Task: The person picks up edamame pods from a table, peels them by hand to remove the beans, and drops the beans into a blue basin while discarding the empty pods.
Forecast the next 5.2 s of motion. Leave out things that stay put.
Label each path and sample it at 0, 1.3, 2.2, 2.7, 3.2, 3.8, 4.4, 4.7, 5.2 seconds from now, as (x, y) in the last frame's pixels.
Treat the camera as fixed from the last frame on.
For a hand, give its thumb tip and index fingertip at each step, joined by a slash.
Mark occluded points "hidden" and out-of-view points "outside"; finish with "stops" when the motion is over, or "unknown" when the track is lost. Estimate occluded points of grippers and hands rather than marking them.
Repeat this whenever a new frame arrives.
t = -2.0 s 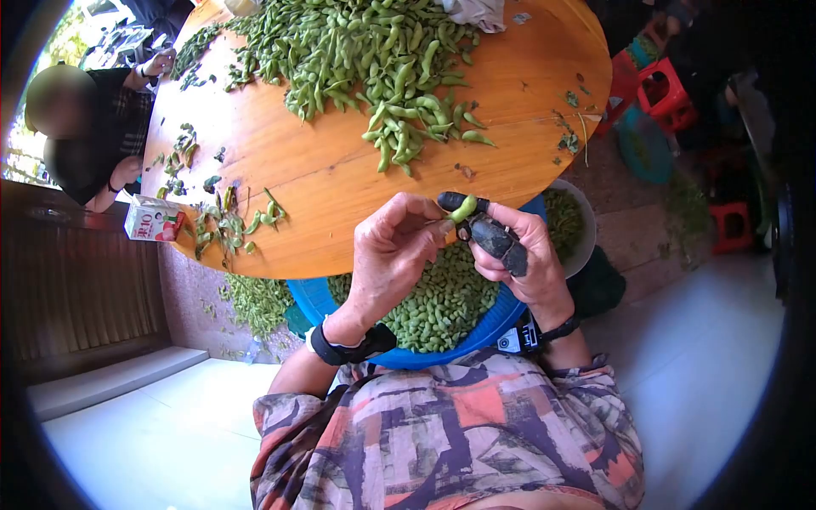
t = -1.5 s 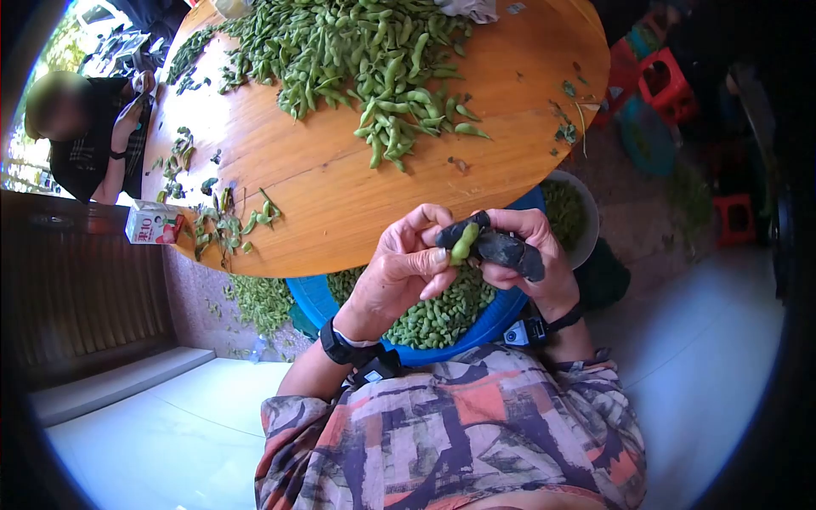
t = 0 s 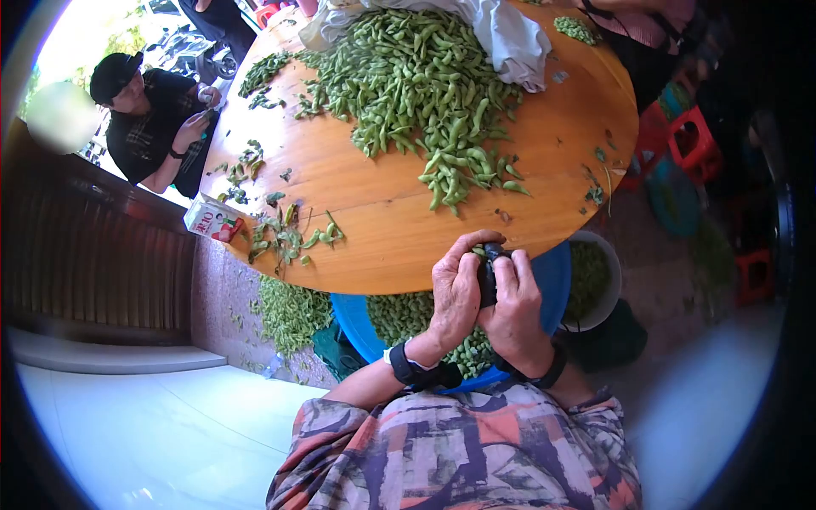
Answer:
green edamame pod: hidden hidden hidden (508, 246) (498, 266) (497, 268) hidden hidden hidden
green edamame pod: (515, 187) (515, 187) (515, 187) (515, 187) (515, 187) (515, 187) (515, 187) (512, 207) (505, 242)
left hand: (476, 255)/(497, 238) (486, 261)/(499, 254) (515, 186)/(526, 174) (491, 258)/(484, 241) (494, 272)/(496, 251) (485, 286)/(489, 240) (506, 194)/(521, 187) (508, 170)/(518, 162) (497, 252)/(497, 244)
right hand: (485, 287)/(492, 262) (516, 281)/(513, 258) (612, 265)/(610, 244) (530, 257)/(510, 262) (516, 271)/(505, 280) (508, 292)/(509, 279) (627, 302)/(625, 281) (626, 289)/(624, 264) (549, 254)/(512, 256)

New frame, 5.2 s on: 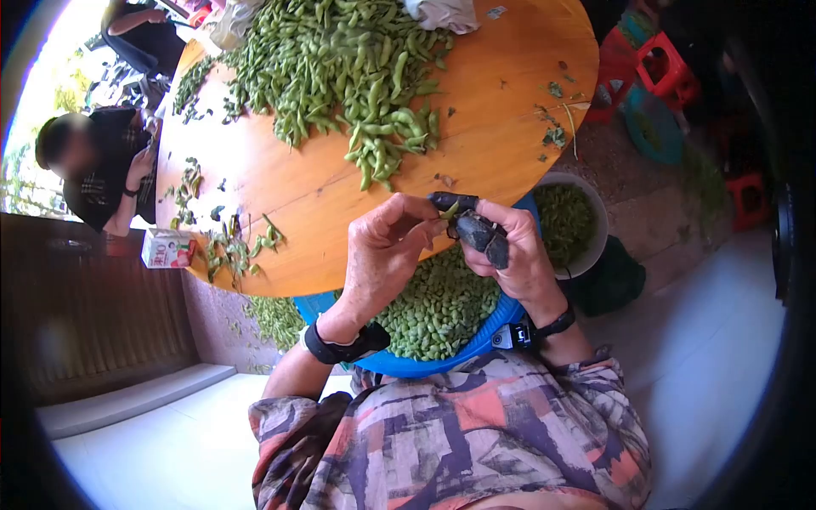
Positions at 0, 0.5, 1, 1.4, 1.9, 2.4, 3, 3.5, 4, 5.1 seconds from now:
green edamame pod: (450, 212) (447, 250) hidden hidden hidden hidden hidden hidden hidden hidden
green edamame pod: hidden hidden hidden hidden hidden hidden (403, 223) (404, 239) (409, 251) (461, 243)
left hand: (437, 227)/(435, 218) (427, 254)/(422, 234) (402, 297)/(421, 286) (426, 277)/(430, 267) (434, 265)/(442, 254) (375, 175)/(389, 166) (399, 226)/(400, 228) (396, 240)/(391, 246) (404, 251)/(406, 252) (429, 240)/(437, 222)
right hand: (491, 228)/(455, 230) (469, 248)/(448, 248) (511, 245)/(501, 217) (453, 268)/(434, 234) (474, 249)/(459, 218) (597, 222)/(592, 209) (426, 237)/(406, 217) (424, 238)/(404, 229) (433, 261)/(413, 252) (471, 251)/(454, 206)

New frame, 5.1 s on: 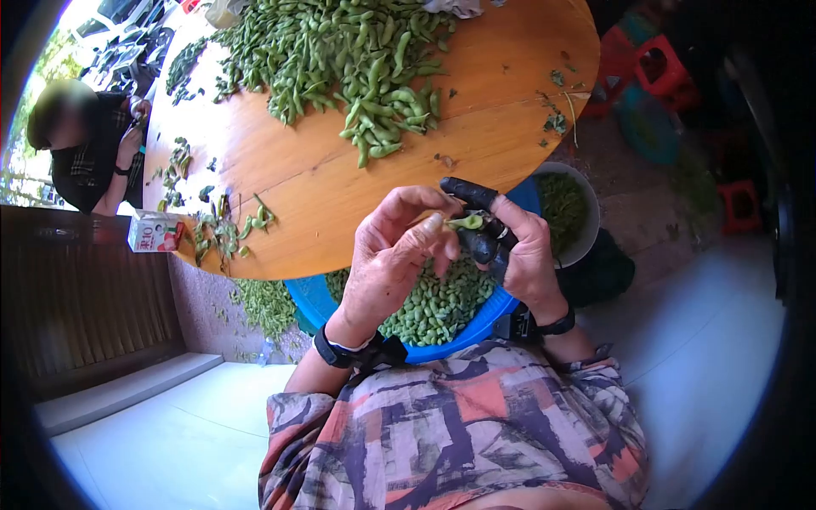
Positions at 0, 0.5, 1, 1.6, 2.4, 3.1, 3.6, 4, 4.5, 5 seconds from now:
green edamame pod: (467, 222) (463, 220) (454, 224) (464, 239) (472, 241) (427, 218) (449, 246) (448, 256) (453, 257) (445, 253)
left hand: (435, 217)/(442, 200) (443, 231)/(455, 232) (445, 239)/(441, 239) (442, 238)/(448, 256) (452, 240)/(451, 256) (433, 237)/(437, 227) (448, 251)/(447, 238) (447, 261)/(448, 255) (456, 270)/(444, 255) (438, 255)/(442, 265)
right hand: (475, 232)/(460, 184) (463, 223)/(457, 178) (480, 245)/(470, 246) (489, 234)/(464, 243) (482, 247)/(464, 241) (484, 241)/(468, 215) (482, 249)/(463, 243) (479, 252)/(454, 253) (476, 265)/(464, 261) (469, 261)/(457, 257)

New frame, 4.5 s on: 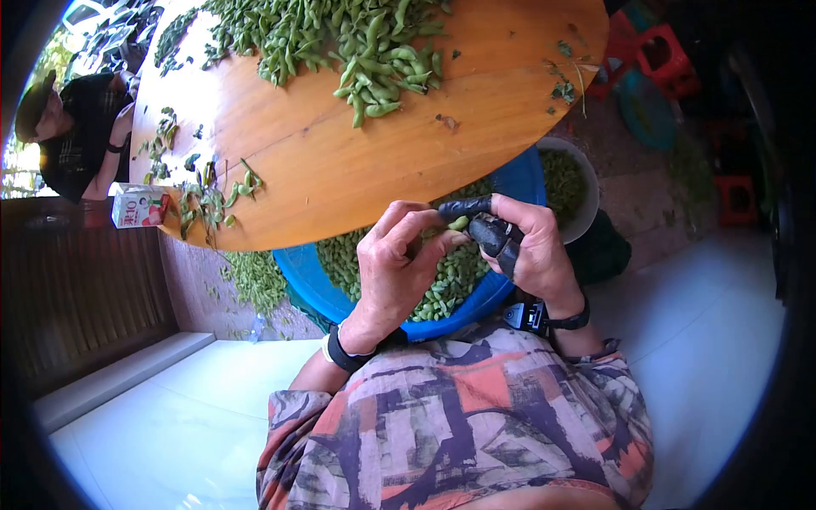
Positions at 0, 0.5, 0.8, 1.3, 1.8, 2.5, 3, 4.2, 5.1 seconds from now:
green edamame pod: (456, 224) (447, 220) (441, 224) (433, 233) (450, 231) (444, 238) (550, 199) hidden hidden
green edamame pod: (358, 113) (358, 113) (358, 113) (358, 113) (358, 113) (358, 113) (358, 113) (436, 201) (441, 221)
left hand: (458, 239)/(446, 222) (439, 222)/(443, 233) (446, 226)/(449, 240) (440, 236)/(453, 225) (442, 229)/(451, 229) (438, 230)/(456, 213) (453, 279)/(464, 271) (426, 213)/(420, 208) (425, 216)/(443, 242)
right hand: (481, 233)/(468, 229) (474, 229)/(461, 225) (464, 234)/(457, 222) (459, 248)/(455, 229) (481, 229)/(462, 222) (474, 231)/(460, 217) (592, 196)/(568, 171) (459, 207)/(439, 205) (470, 244)/(458, 223)

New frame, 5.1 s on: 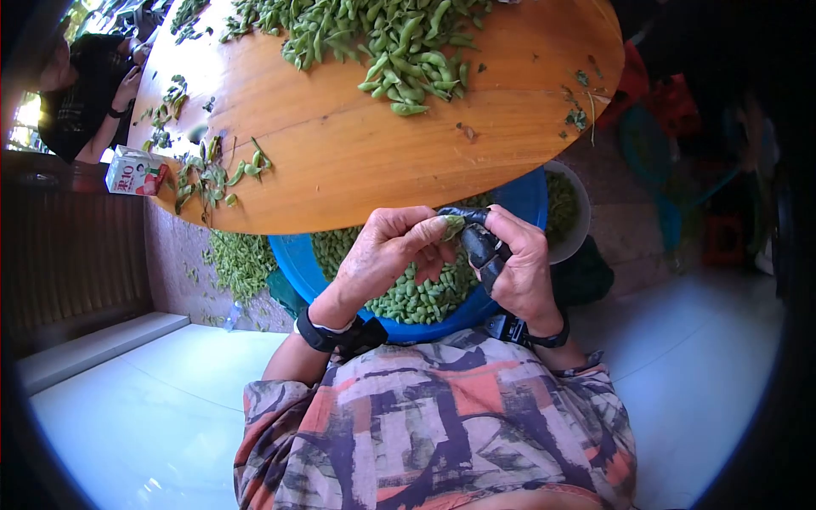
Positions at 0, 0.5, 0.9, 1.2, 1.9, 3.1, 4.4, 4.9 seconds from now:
green edamame pod: (453, 226) (451, 223) (555, 200) hidden hidden hidden hidden hidden
green edamame pod: (408, 108) (408, 108) (408, 108) (410, 107) (447, 185) hidden (576, 192) hidden
left hand: (440, 219)/(452, 246) (442, 226)/(457, 224) (452, 264)/(469, 257) (396, 109)/(409, 97) (442, 202)/(421, 192) (399, 267)/(415, 265) (435, 191)/(446, 181) (428, 97)/(439, 84)
right hand: (479, 251)/(471, 229) (475, 245)/(472, 226) (577, 212)/(565, 219) (608, 225)/(606, 200) (473, 202)/(454, 207) (506, 235)/(498, 212) (606, 194)/(585, 176) (614, 215)/(616, 194)

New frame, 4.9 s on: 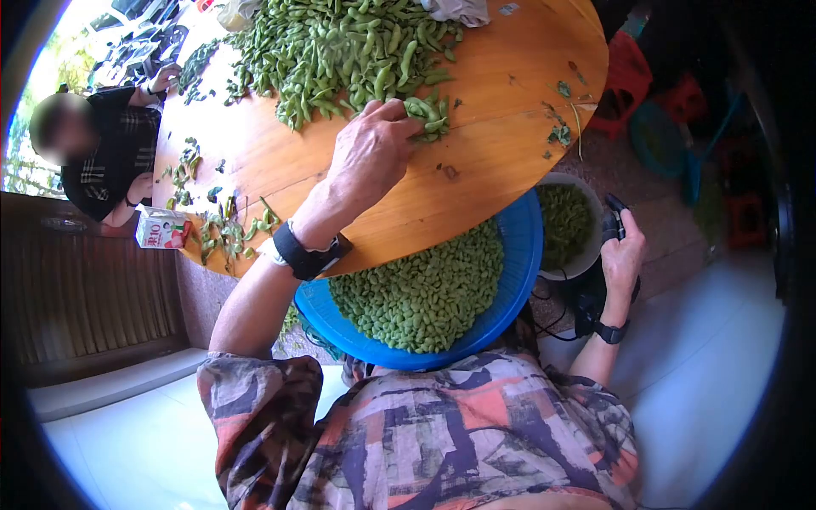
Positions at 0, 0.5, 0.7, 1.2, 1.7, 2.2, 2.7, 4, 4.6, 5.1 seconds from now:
green edamame pod: hidden (429, 194) (438, 237) (437, 256) (444, 281) (482, 262) (521, 242) hidden hidden hidden
green edamame pod: hidden hidden hidden hidden hidden hidden hidden (448, 249) (439, 277) (449, 264)
left hand: (406, 144)/(414, 130) (416, 200)/(418, 204) (435, 244)/(433, 242) (433, 261)/(434, 267) (435, 281)/(436, 287) (405, 290)/(405, 287) (417, 222)/(440, 203) (437, 260)/(436, 253) (433, 277)/(432, 250) (401, 287)/(413, 279)
right hand: (614, 224)/(614, 203) (509, 233)/(497, 210) (448, 235)/(439, 214) (462, 274)/(440, 249) (467, 285)/(442, 276) (491, 267)/(476, 241) (563, 233)/(533, 215) (462, 269)/(446, 266) (465, 283)/(450, 268) (483, 270)/(469, 245)

